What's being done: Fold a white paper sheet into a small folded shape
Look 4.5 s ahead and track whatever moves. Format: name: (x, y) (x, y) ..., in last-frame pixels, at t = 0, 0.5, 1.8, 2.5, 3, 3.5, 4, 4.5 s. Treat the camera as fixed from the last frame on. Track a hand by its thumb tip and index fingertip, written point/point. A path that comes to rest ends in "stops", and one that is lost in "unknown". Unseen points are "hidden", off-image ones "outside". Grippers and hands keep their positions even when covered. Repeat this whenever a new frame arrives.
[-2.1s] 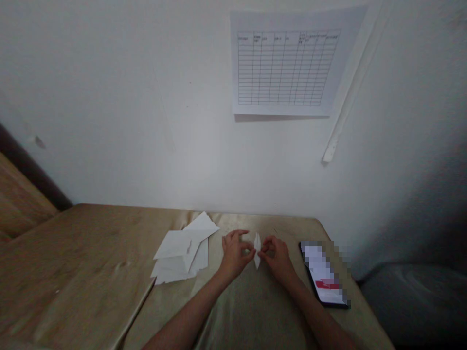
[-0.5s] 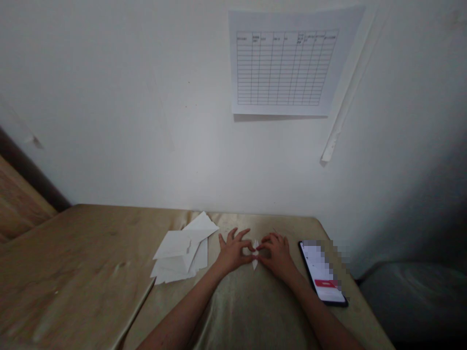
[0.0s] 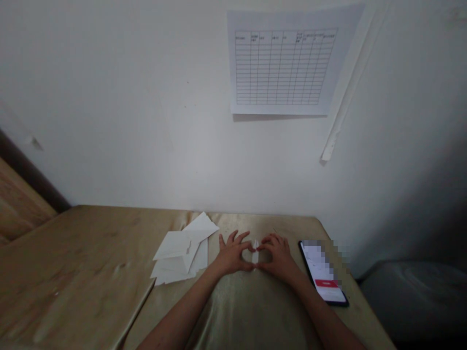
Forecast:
left hand: (253, 272)/(254, 252) (255, 256)/(253, 252) (255, 256)/(254, 252) (256, 268)/(254, 252) (256, 270)/(257, 244) (256, 271)/(253, 239) (256, 270)/(254, 239) (256, 269)/(255, 249)
right hand: (257, 266)/(257, 251) (260, 253)/(258, 251) (262, 251)/(260, 252) (262, 250)/(260, 251) (261, 253)/(257, 251) (259, 249)/(256, 246) (261, 248)/(258, 239) (263, 252)/(259, 242)

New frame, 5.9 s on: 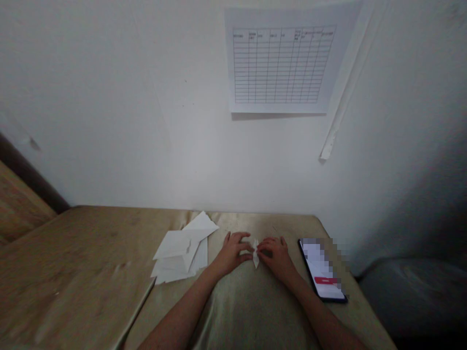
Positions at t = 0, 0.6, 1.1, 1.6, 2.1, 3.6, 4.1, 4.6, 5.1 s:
left hand: (252, 259)/(254, 253) (256, 256)/(256, 254) (255, 255)/(254, 254) (255, 250)/(255, 252) (254, 251)/(254, 252) (254, 251)/(253, 249) (254, 250)/(256, 244) (255, 251)/(257, 246) (255, 252)/(256, 238)

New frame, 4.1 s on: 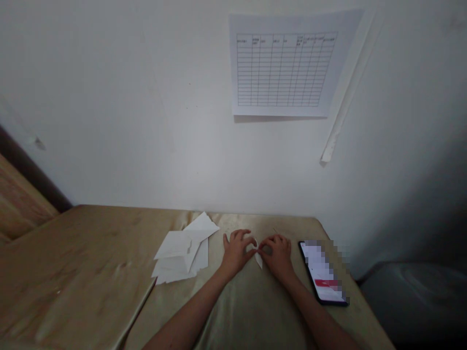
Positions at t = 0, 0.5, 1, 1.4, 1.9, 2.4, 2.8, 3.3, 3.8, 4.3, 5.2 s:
left hand: (255, 251)/(256, 245) (256, 253)/(257, 248) (256, 253)/(256, 239) (256, 252)/(256, 238) (254, 250)/(249, 231) (254, 252)/(256, 248) (254, 252)/(256, 246) (255, 253)/(256, 239) (254, 252)/(255, 237) (253, 252)/(254, 241) (249, 246)/(252, 242)
right hand: (259, 250)/(260, 248) (260, 249)/(260, 248) (261, 249)/(260, 247) (260, 249)/(258, 245) (261, 250)/(256, 239) (262, 250)/(259, 250) (262, 250)/(260, 248) (262, 250)/(257, 245) (261, 250)/(256, 242) (261, 250)/(259, 248) (261, 251)/(260, 250)

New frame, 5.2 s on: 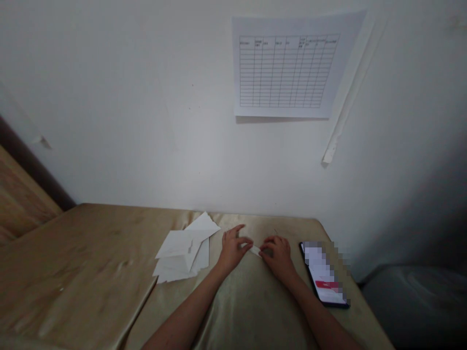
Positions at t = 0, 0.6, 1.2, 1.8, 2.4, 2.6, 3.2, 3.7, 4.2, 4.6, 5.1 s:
left hand: (250, 246)/(252, 243) (253, 250)/(255, 246) (247, 244)/(250, 235) (252, 250)/(252, 242) (253, 253)/(256, 250) (252, 255)/(255, 251) (255, 262)/(254, 253) (253, 258)/(254, 255) (256, 254)/(254, 253) stops

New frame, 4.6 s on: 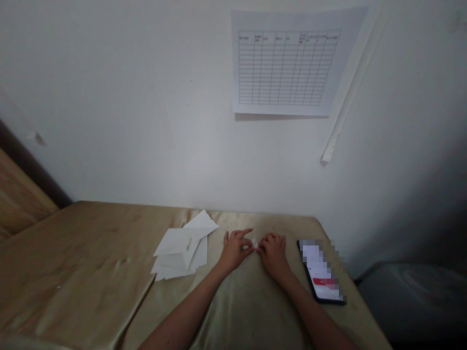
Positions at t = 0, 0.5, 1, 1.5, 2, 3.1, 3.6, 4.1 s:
left hand: (253, 249)/(254, 250) (253, 250)/(253, 251) (252, 249)/(252, 249) (252, 248)/(252, 249) (252, 249)/(252, 245) (253, 250)/(257, 238) (251, 248)/(252, 232) (252, 251)/(254, 248)

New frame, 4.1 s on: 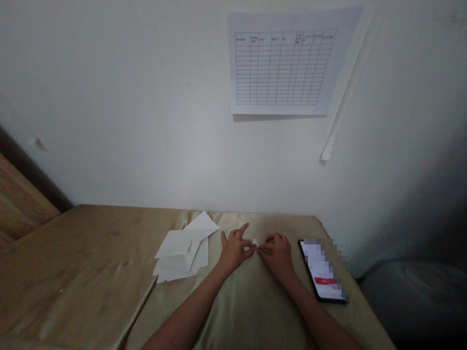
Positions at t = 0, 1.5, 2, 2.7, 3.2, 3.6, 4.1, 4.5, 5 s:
left hand: (253, 252)/(255, 248) (249, 243)/(252, 243) (252, 245)/(255, 243) (255, 248)/(259, 246) (257, 252)/(257, 246) (257, 250)/(256, 247) (255, 249)/(256, 246) stops

